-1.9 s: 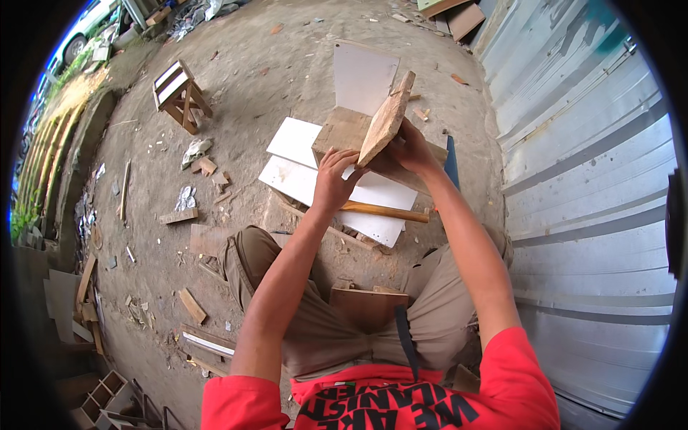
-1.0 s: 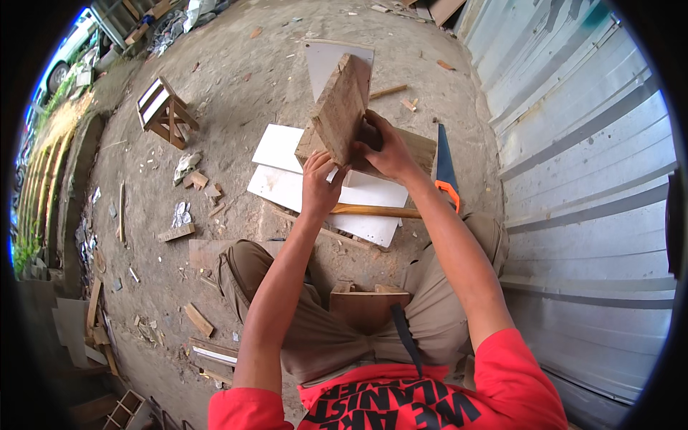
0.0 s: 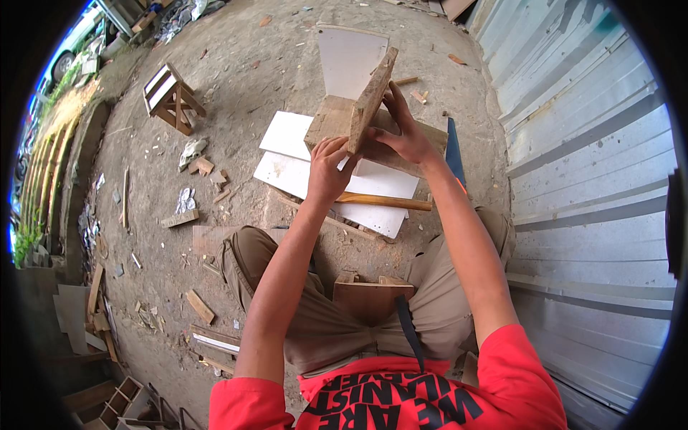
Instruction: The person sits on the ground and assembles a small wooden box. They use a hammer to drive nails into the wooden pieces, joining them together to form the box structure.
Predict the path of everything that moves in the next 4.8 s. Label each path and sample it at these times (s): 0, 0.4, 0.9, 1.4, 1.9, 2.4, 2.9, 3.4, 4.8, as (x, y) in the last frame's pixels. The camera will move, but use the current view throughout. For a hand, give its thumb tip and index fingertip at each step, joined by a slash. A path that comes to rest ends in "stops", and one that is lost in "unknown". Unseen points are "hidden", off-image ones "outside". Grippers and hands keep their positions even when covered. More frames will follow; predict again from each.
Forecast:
left hand: (357, 158)/(349, 152) (358, 161)/(355, 150) (357, 160)/(355, 150) (356, 161)/(353, 151) (355, 161)/(353, 152) (360, 160)/(357, 152) (361, 160)/(360, 155) (367, 159)/(365, 153) (368, 156)/(356, 128)
right hand: (368, 136)/(392, 82) (368, 133)/(390, 88) (366, 126)/(381, 95) (385, 82)/(384, 74) (382, 88)/(377, 82) (383, 99)/(387, 87) (381, 104)/(387, 83) (403, 95)/(390, 90) (384, 100)/(386, 92)

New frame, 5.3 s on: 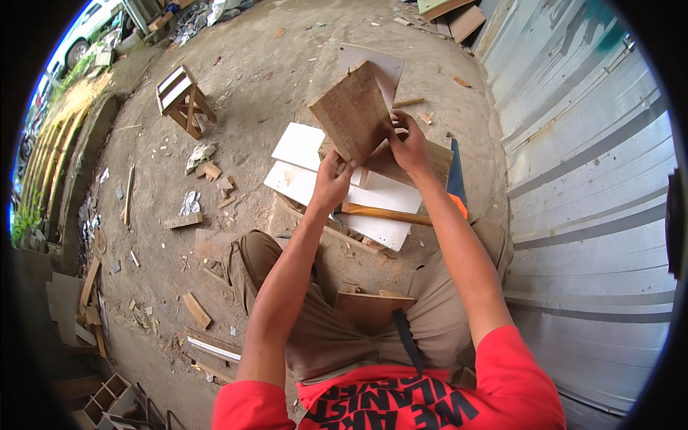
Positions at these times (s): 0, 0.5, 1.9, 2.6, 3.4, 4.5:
small brown wooden board: (353, 113) (345, 125) (249, 240) (300, 216) (347, 237) (347, 241)
claw hammer with wooden handle: (382, 213) (382, 213) (371, 214) (394, 251) (405, 256) (404, 256)
left hand: (356, 160)/(355, 148) (336, 160)/(317, 143) (236, 236)/(238, 233) (295, 219)/(291, 212) (335, 249)/(332, 234) (339, 247)/(332, 238)
right hand: (383, 125)/(393, 113) (382, 138)/(383, 131) (357, 210)/(354, 201) (381, 245)/(390, 230) (396, 232)/(387, 237) (390, 232)/(390, 242)

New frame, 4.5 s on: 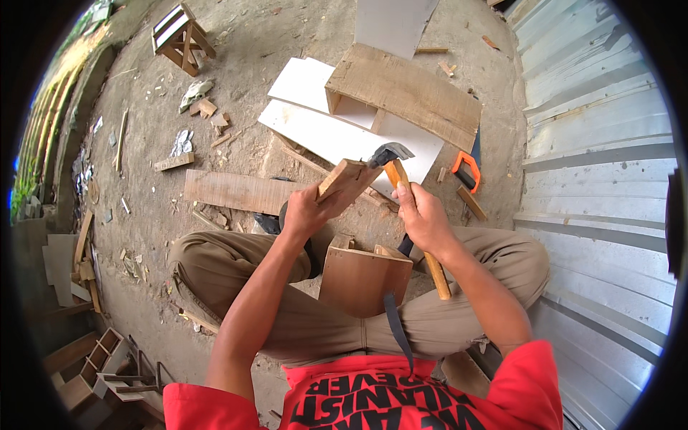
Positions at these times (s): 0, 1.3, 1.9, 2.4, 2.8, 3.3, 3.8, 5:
small brown wooden board: (348, 187) (392, 169) (363, 168) (373, 165) (370, 151) (345, 181) (368, 189) (371, 189)
claw hammer with wooden handle: (415, 216) (460, 191) (428, 198) (443, 193) (458, 200) (422, 230) (422, 246) (424, 245)
left hand: (338, 194)/(331, 183) (375, 186)/(376, 162) (368, 176)/(368, 167) (368, 178)/(369, 164) (364, 172)/(350, 170) (344, 178)/(335, 175) (356, 203)/(350, 182) (354, 203)/(356, 181)
right hand: (401, 184)/(398, 195) (463, 184)/(440, 178) (404, 203)/(414, 191) (405, 202)/(414, 178) (430, 191)/(437, 189) (410, 201)/(400, 201) (399, 232)/(383, 245) (402, 233)/(387, 247)

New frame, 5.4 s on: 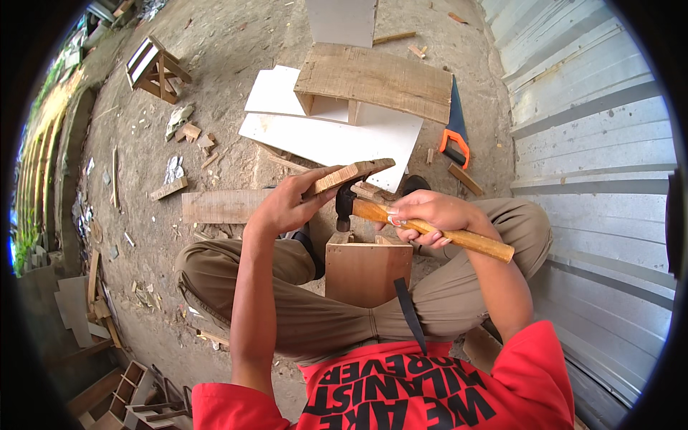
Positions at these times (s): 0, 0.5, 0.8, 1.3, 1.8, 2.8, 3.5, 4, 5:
small brown wooden board: (350, 175) (355, 177) (363, 173) (360, 175) (358, 179) (342, 164) (320, 187) (315, 207) (315, 199)
claw hammer with wooden handle: (419, 226) (424, 233) (431, 228) (423, 230) (423, 233) (411, 228) (408, 241) (399, 251) (409, 255)
left hand: (334, 193)/(335, 172) (334, 190)/(339, 168) (324, 184)/(338, 177) (342, 185)/(325, 196) (333, 183)/(326, 194) (312, 157)/(326, 153) (318, 176)/(333, 189) (317, 174)/(323, 179) (284, 140)/(305, 166)
right hand: (392, 213)/(378, 230) (394, 217)/(398, 234) (402, 217)/(401, 232) (396, 219)/(385, 227) (388, 224)/(383, 229) (388, 206)/(385, 203) (387, 222)/(370, 219) (380, 243)/(357, 229) (385, 254)/(362, 236)

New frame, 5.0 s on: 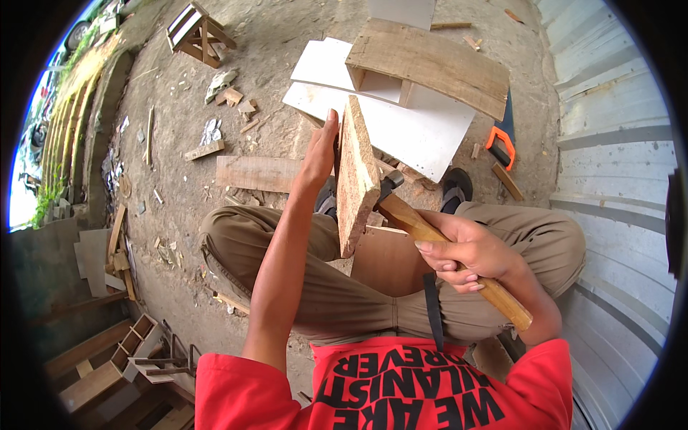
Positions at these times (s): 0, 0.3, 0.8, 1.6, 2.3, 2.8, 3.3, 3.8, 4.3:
small brown wooden board: (356, 177) (338, 182) (319, 172) (290, 158) (294, 174) (303, 175) (378, 144) (405, 132) (400, 136)
claw hammer with wooden handle: (446, 252) (434, 262) (418, 261) (375, 255) (375, 235) (400, 214) (447, 154) (481, 146) (460, 188)
left hand: (331, 112)/(350, 142) (312, 115)/(337, 139) (277, 120)/(307, 129) (245, 131)/(266, 130) (257, 144)/(270, 146) (279, 154)/(290, 151) (335, 148)/(343, 143) (397, 140)/(378, 128) (401, 137)/(377, 135)
right hand: (422, 246)/(400, 223) (411, 259)/(391, 231) (396, 256)/(386, 221) (356, 239)/(361, 210) (359, 219)/(380, 185) (366, 218)/(389, 190) (418, 145)/(434, 133) (466, 124)/(474, 111) (458, 165)/(445, 162)

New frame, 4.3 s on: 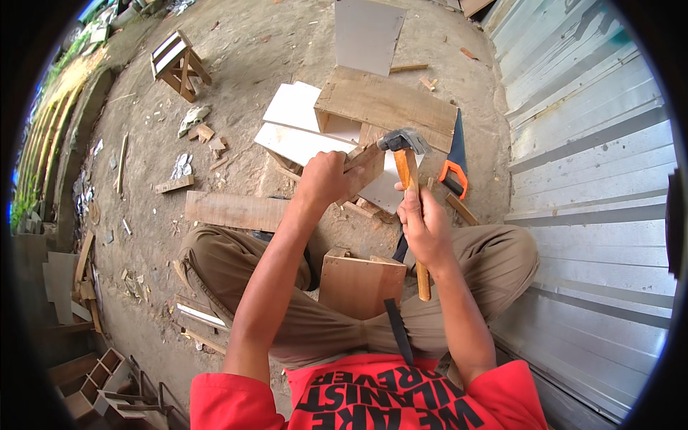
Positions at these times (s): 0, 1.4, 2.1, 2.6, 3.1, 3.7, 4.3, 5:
small brown wooden board: (359, 172) (371, 172) (375, 166) (372, 169) (370, 170) (379, 166) (376, 167) (372, 170)
claw hammer with wooden handle: (413, 211) (434, 209) (459, 192) (451, 204) (440, 212) (453, 195) (448, 200) (435, 219)
left hand: (360, 173)/(339, 172) (364, 181)/(351, 183) stops
right hand: (410, 191)/(399, 191) (438, 168)/(421, 188) (457, 159)/(437, 182) (446, 171)/(433, 194) (439, 178)/(427, 202) (447, 166)/(433, 191) (450, 171)/(434, 191) (434, 184)/(428, 206)

